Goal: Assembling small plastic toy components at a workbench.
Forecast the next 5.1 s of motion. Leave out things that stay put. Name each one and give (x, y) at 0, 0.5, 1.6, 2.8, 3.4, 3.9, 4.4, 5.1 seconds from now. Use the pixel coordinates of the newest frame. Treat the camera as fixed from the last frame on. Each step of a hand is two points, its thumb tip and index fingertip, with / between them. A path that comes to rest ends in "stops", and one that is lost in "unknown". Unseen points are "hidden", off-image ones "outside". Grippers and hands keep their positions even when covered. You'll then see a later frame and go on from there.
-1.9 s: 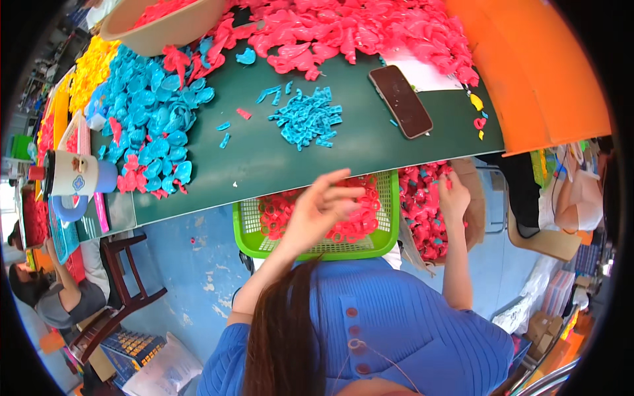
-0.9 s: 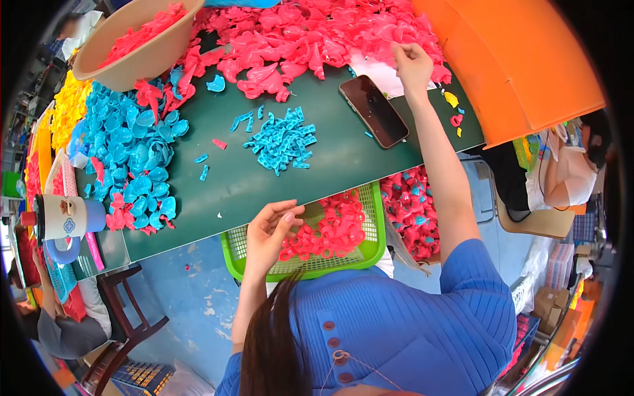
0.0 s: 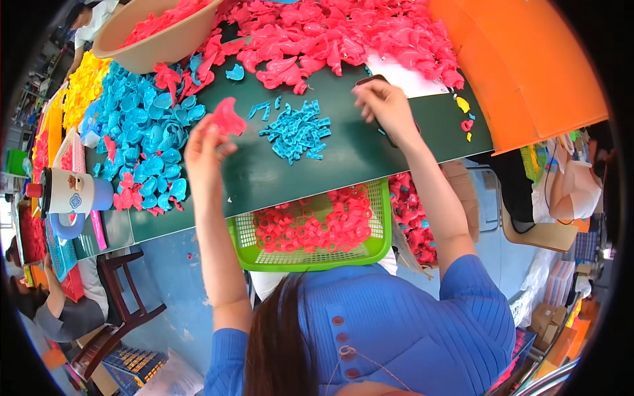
pink toy shell half: (228, 119) (209, 115) stops
pink toy shell half with metal pin: hidden hidden (269, 185) (263, 193) (164, 236) (231, 205) (250, 201) (250, 198)
small blue plastic clip: hidden hidden hidden (270, 180) (168, 223) (247, 206) (270, 205) (269, 203)
blue curved plastic cover: hidden hidden hidden hidden (170, 174) (215, 185) (236, 191) (236, 185)
left hand: (213, 127)/(212, 117) (199, 129)/(176, 121) (265, 198)/(258, 173) (278, 201)/(252, 176) (166, 243)/(155, 231) (223, 214)/(220, 196) (241, 206)/(246, 187) (241, 201)/(247, 188)
right hand: (359, 91)/(355, 95) (389, 59)/(385, 49) (326, 186)/(319, 170) (284, 196)/(276, 183) (184, 184)/(178, 182) (223, 175)/(218, 168) (248, 180)/(242, 178) (248, 176)/(243, 174)

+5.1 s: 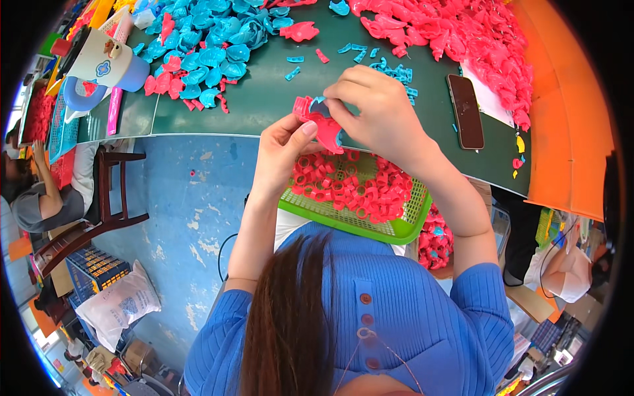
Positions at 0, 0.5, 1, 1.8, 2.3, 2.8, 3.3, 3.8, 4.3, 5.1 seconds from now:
pink toy shell half with metal pin: (321, 127) (320, 130) (321, 129) (320, 129) (325, 129) (324, 128) (328, 127) (322, 126) (312, 103) (251, 111)
small blue plastic clip: (339, 140) (339, 141) (340, 139) (340, 139) (342, 140) (342, 138) (346, 136) (341, 137) (320, 128) (246, 121)
blue curved plastic cover: (319, 105) (316, 111) (317, 107) (316, 109) (320, 110) (318, 108) (325, 107) (316, 108) (324, 98) (270, 110)
left hand: (311, 125)/(320, 115) (311, 126)/(322, 119) (311, 125)/(322, 121) (311, 124)/(322, 118) (313, 124)/(324, 121) (312, 123)/(325, 120) (315, 125)/(327, 114) (308, 123)/(321, 115) (335, 138)/(300, 86) (255, 121)/(249, 97)
right hand: (336, 102)/(334, 97) (332, 105)/(331, 99) (335, 103)/(334, 97) (329, 108)/(329, 102) (333, 108)/(334, 104) (329, 104)/(332, 101) (337, 99)/(338, 95) (329, 106)/(330, 101) (337, 99)/(346, 97) (324, 37)/(318, 30)

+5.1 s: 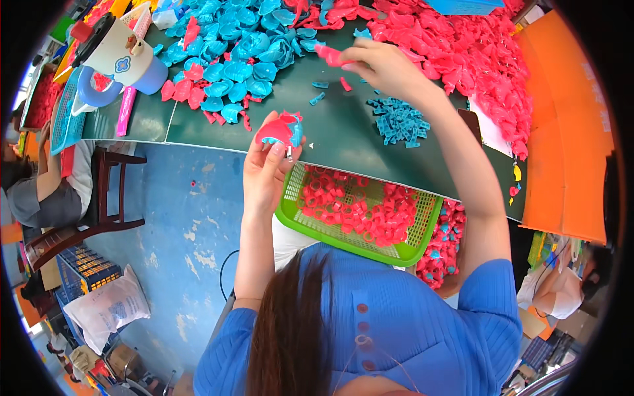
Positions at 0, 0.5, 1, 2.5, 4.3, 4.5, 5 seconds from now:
pink toy shell half: (332, 56) (326, 121) (334, 142) (359, 151) (417, 169) (419, 168) (412, 172)
pink toy shell half with metal pin: (277, 132) (255, 130) (273, 128) (342, 164) (376, 175) stops
small blue plastic clip: (271, 141) (248, 138) (267, 137) (333, 147) hidden hidden hidden
blue curved plastic cover: (296, 133) (276, 130) (294, 130) hidden (383, 158) (385, 158) (382, 165)
left hand: (282, 143)/(274, 117) (257, 140)/(253, 117) (272, 140)/(272, 114) (333, 152)/(344, 144) (381, 194)/(367, 135) (381, 192)/(370, 136) (383, 198)/(369, 147)
right hand: (353, 66)/(348, 59) (336, 148)/(326, 138) (336, 158)/(346, 132) (363, 173)/(353, 131) (397, 200)/(401, 140) (397, 199)/(405, 144) (391, 203)/(396, 148)

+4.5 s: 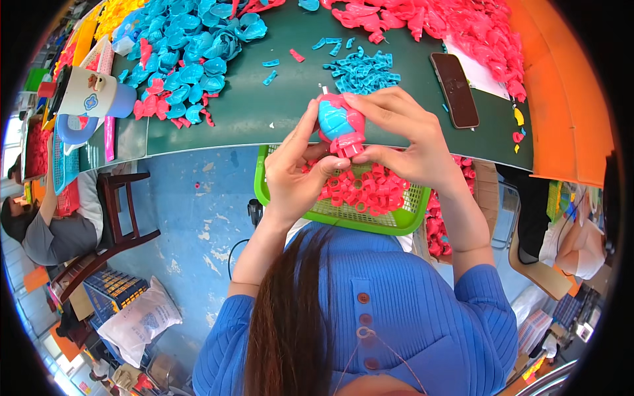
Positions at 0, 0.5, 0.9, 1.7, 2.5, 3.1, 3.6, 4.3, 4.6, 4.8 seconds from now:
pink toy shell half: (355, 121) (354, 129) (372, 135) (328, 135) (361, 156) hidden hidden hidden hidden hidden
pink toy shell half with metal pin: (330, 140) (332, 145) (356, 166) (321, 155) (356, 179) hidden hidden hidden hidden hidden
blue curved plastic cover: (334, 120) (336, 129) (354, 146) (315, 144) (351, 165) hidden hidden hidden hidden hidden
pink toy shell half with metal pin: hidden hidden hidden hidden hidden hidden (512, 87) (520, 93) (374, 136) (342, 136)
left hand: (344, 158)/(313, 101) (350, 164)/(321, 113) (362, 179)/(333, 110) (328, 162)/(312, 130) (363, 192)/(349, 149) (409, 202)/(417, 163) (398, 189)/(405, 168) (386, 150)/(394, 146) (374, 148)/(371, 105) (346, 147)/(334, 102)
right hand: (359, 163)/(348, 99) (353, 169)/(344, 107) (403, 151)/(364, 123) (372, 188)/(372, 183) (384, 174)/(381, 155) (463, 189)/(466, 197) (517, 87)/(520, 89) (523, 96)/(523, 101) (393, 161)/(395, 149) (395, 75)/(396, 70)

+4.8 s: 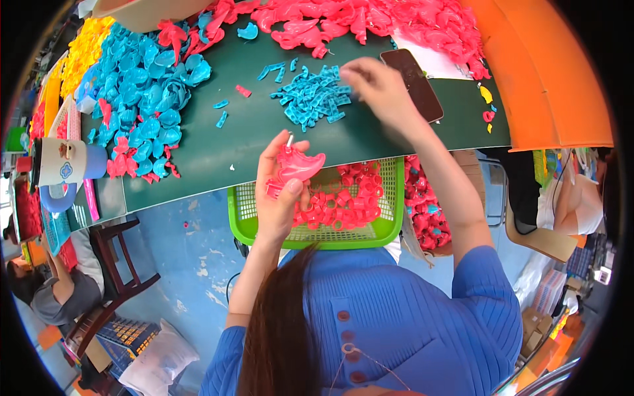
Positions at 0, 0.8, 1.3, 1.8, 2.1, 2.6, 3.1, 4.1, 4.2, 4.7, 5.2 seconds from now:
pink toy shell half with metal pin: (296, 167) (303, 170) (305, 170) (286, 171) (238, 176) (212, 176) (204, 179) (213, 181) (242, 179) (301, 181) (296, 180)
small blue plastic clip: hidden (304, 145) (309, 148) (292, 154) (249, 163) (218, 162) (214, 166) (225, 172) (258, 171) (323, 185) (317, 188)
blue curved plastic cover: hidden hidden hidden hidden hidden (204, 70) (204, 74) (284, 169) (308, 153) (290, 148) (282, 162)
left hand: (299, 180)/(285, 132) (319, 204)/(282, 139) (324, 202)/(287, 138) (299, 196)/(277, 144) (230, 192)/(240, 152) (200, 192)/(206, 158) (178, 205)/(202, 154) (180, 204)/(208, 154) (201, 195)/(240, 151) (243, 169)/(300, 155) (241, 166)/(292, 154)
right hand: (343, 88)/(344, 82) (319, 147)/(318, 139) (324, 152)/(322, 145) (311, 173)/(302, 155) (263, 172)/(259, 159) (218, 67)/(211, 65) (211, 67)/(215, 58) (293, 177)/(281, 155) (312, 166)/(301, 148) (301, 146)/(291, 132) (301, 156)/(295, 151)

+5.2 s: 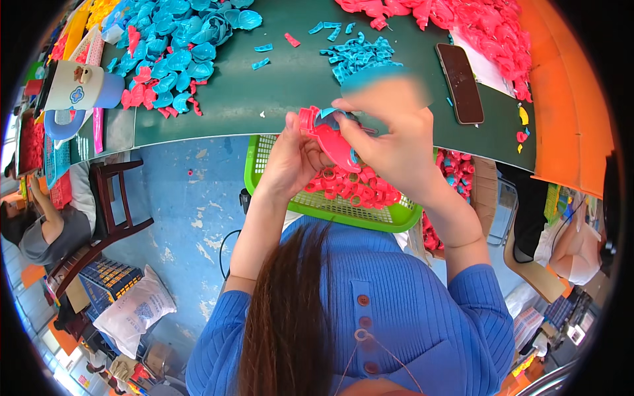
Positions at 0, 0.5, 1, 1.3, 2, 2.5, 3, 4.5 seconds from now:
left hand: (277, 113)/(333, 115) (274, 117)/(326, 115) (273, 117)/(329, 117) (289, 124)/(333, 115) (325, 139)/(332, 122) stops

